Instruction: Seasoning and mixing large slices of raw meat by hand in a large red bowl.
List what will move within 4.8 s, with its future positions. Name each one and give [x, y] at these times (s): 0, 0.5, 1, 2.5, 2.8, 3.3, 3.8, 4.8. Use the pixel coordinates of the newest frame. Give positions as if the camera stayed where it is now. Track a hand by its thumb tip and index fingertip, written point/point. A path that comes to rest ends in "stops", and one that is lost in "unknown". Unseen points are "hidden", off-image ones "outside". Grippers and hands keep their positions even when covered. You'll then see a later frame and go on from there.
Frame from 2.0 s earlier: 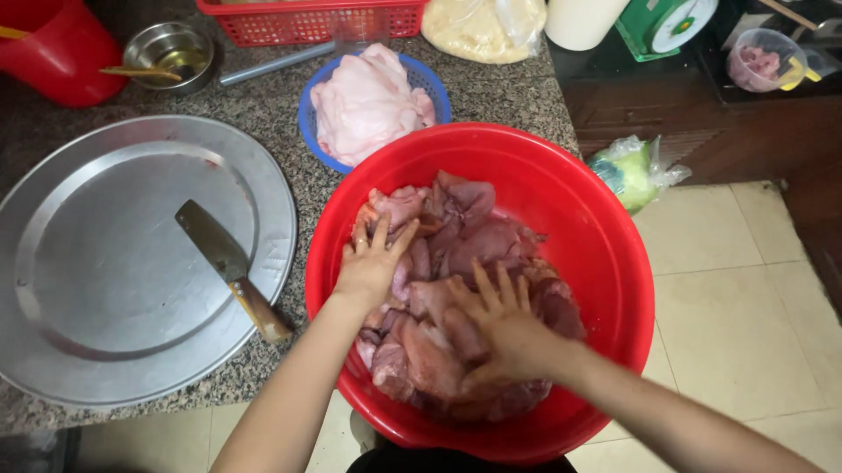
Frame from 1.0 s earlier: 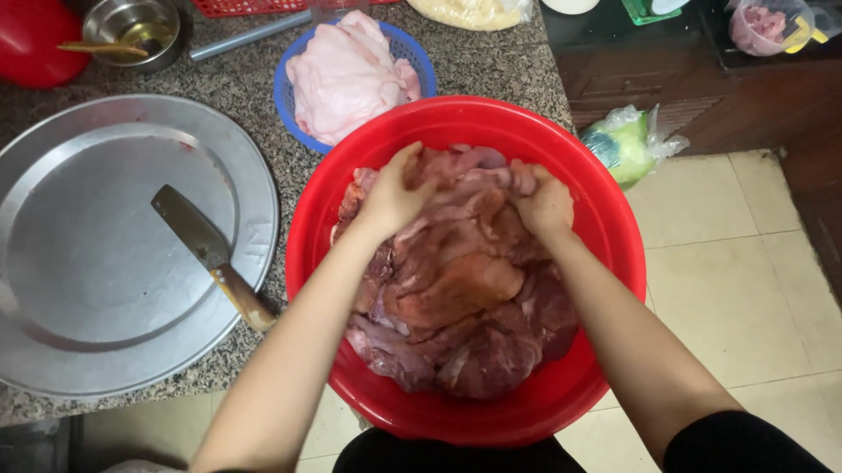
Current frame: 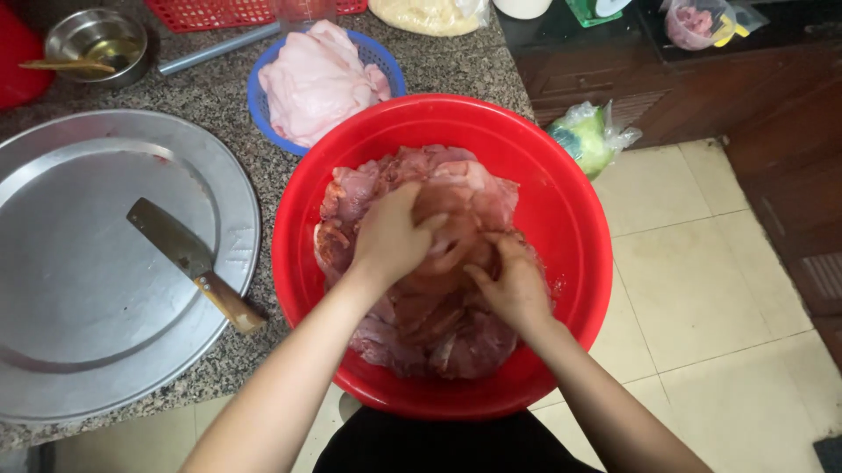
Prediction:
pile of raw meat slices: [424, 263] [441, 279] [428, 267] [413, 275] [418, 263] [421, 248] [429, 248] [433, 252]
left hand: [447, 222]/[431, 201] [563, 99]/[554, 66] [422, 238]/[411, 218] [371, 286]/[381, 271] [371, 282]/[383, 275] [410, 288]/[407, 248] [443, 287]/[427, 281] [452, 288]/[443, 284]
right hand: [466, 272]/[484, 237] [557, 278]/[563, 263] [480, 286]/[516, 237] [529, 88]/[543, 22] [502, 186]/[503, 169] [478, 272]/[518, 249] [495, 300]/[520, 270] [496, 293]/[479, 242]

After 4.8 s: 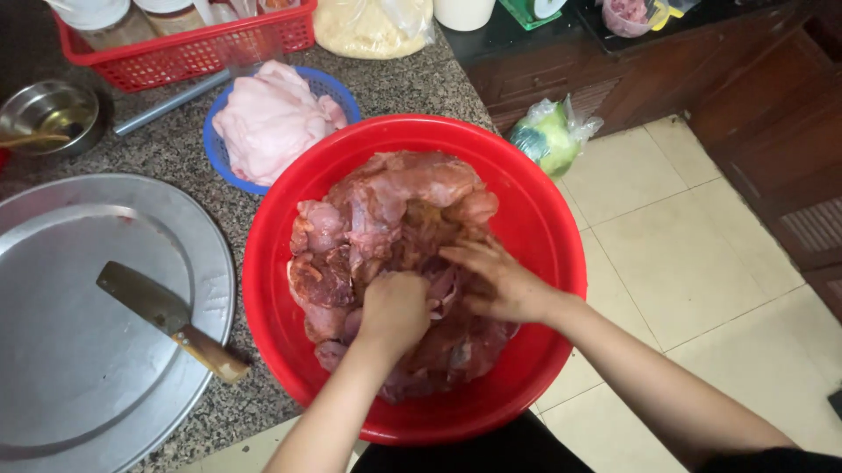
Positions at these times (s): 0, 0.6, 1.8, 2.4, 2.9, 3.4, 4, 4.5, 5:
left hand: [426, 302]/[417, 299] [432, 279]/[416, 274] [358, 266]/[346, 297] [386, 254]/[384, 264] [375, 251]/[399, 259] [342, 296]/[363, 268] [339, 200]/[354, 192] [341, 267]/[355, 269] [399, 319]/[373, 342]
right hand: [468, 302]/[444, 253] [460, 258]/[444, 241] [440, 239]/[452, 257] [431, 236]/[420, 263] [363, 216]/[396, 209] [306, 293]/[301, 278] [455, 264]/[454, 226] [452, 289]/[485, 260] [410, 308]/[449, 305]

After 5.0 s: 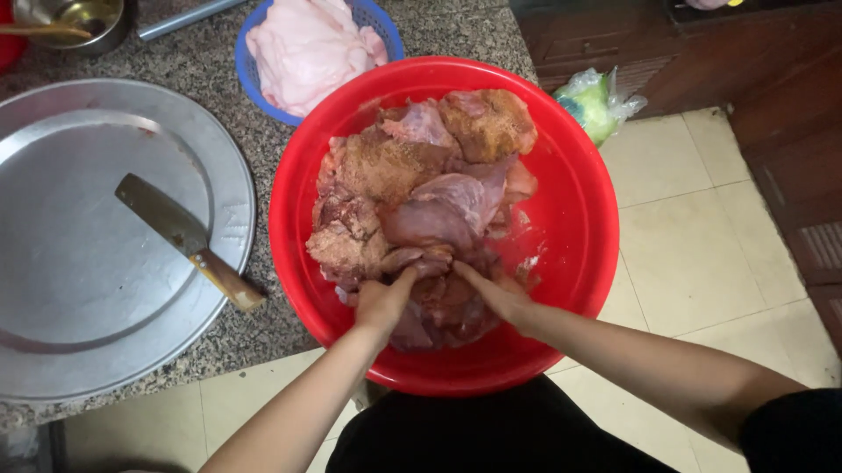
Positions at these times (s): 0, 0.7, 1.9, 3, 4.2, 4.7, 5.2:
pile of raw meat slices: [421, 217] [418, 222] [428, 202] [455, 197] [435, 201] [426, 199] [422, 216]
left hand: [425, 270]/[393, 291] [399, 236]/[420, 283] [345, 214]/[349, 193] [360, 165]/[387, 186] [373, 188]/[330, 195] [365, 144]/[348, 188] [343, 180]/[347, 204]
right hand: [438, 260]/[472, 264] [439, 237]/[479, 261] [358, 166]/[355, 126] [429, 207]/[438, 191] [515, 126]/[525, 134] [501, 88]/[499, 135] [496, 141]/[479, 185]

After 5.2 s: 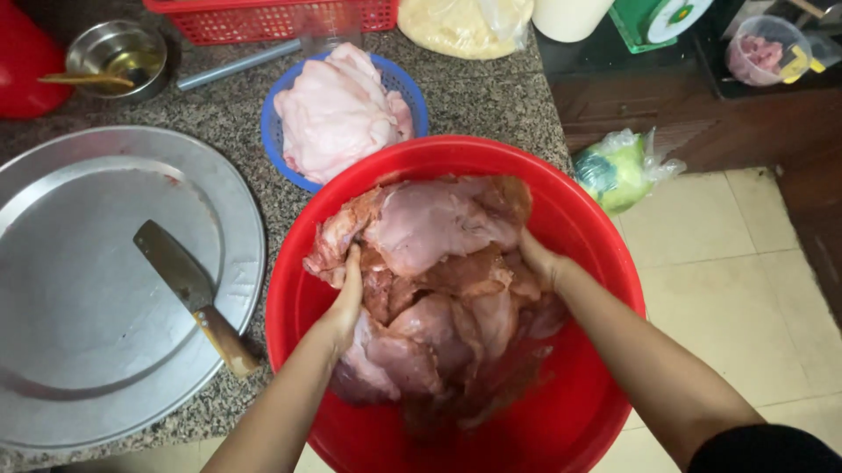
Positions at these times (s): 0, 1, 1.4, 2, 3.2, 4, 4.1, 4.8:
pile of raw meat slices: [428, 282] [455, 339] [447, 331] [435, 304] [448, 340] [448, 303] [444, 303] [453, 298]
left hand: [349, 243]/[353, 261] [426, 315]/[413, 314] [328, 233]/[348, 252] [352, 212]/[350, 229] [484, 434]/[505, 385] [442, 314]/[447, 241] [438, 278]/[432, 231] [344, 221]/[360, 242]
right hand: [509, 212]/[490, 253] [565, 270]/[582, 270] [527, 213]/[522, 244] [415, 200]/[426, 206] [528, 369]/[516, 312] [469, 290]/[471, 241] [463, 282]/[478, 232] [475, 136]/[476, 177]

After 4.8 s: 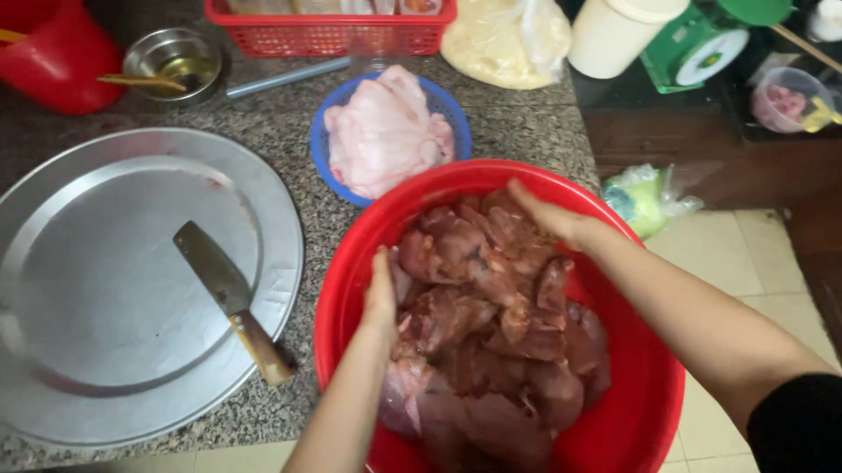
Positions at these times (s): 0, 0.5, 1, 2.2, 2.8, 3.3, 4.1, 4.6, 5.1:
pile of raw meat slices: [489, 328] [471, 351] [490, 376] [505, 374] [494, 352] [478, 333] [469, 351] [461, 383] [467, 366]
left hand: [385, 244]/[393, 265] [403, 325]/[363, 316] [530, 449]/[501, 407] [492, 407]/[498, 346] [451, 461]/[467, 363] [436, 390]/[439, 323] [456, 459]/[486, 404] [364, 418]/[362, 391] [388, 365]/[374, 331]
right hand: [523, 168]/[514, 207] [391, 256]/[377, 258] [482, 374]/[442, 343] outside [483, 446]/[561, 354] [501, 323]/[500, 272] [549, 252]/[530, 265] [375, 312]/[374, 309] [448, 389]/[440, 332]

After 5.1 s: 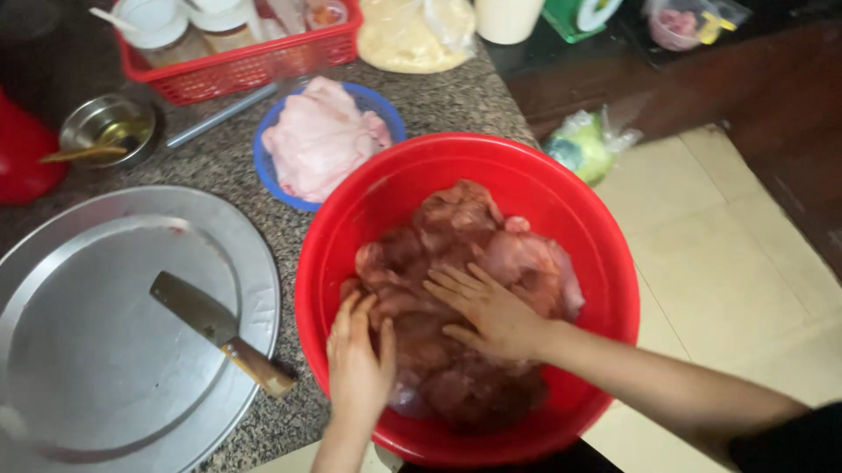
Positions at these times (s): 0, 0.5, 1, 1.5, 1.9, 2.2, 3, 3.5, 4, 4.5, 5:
pile of raw meat slices: [460, 309] [459, 283] [457, 297] [451, 302] [457, 298] [470, 297] [467, 287] [458, 288] [457, 285] [466, 274] [472, 269]
left hand: [390, 325]/[370, 298] [396, 229]/[353, 227] [437, 223]/[405, 228] [430, 303]/[416, 297] [453, 299]/[437, 290] [497, 233]/[469, 222] [412, 262]/[362, 254] [431, 295]/[360, 300] [432, 301]/[416, 322] [453, 276]/[468, 304] [424, 217]/[432, 230]
right hand: [449, 334]/[429, 286] [520, 318]/[588, 286] [488, 252]/[500, 258] [448, 246]/[423, 229] [483, 243]/[475, 205] [565, 272]/[557, 275] [563, 310]/[551, 312] [496, 289]/[498, 326] [516, 274]/[487, 305] [518, 219]/[515, 253] [499, 309]/[520, 244]

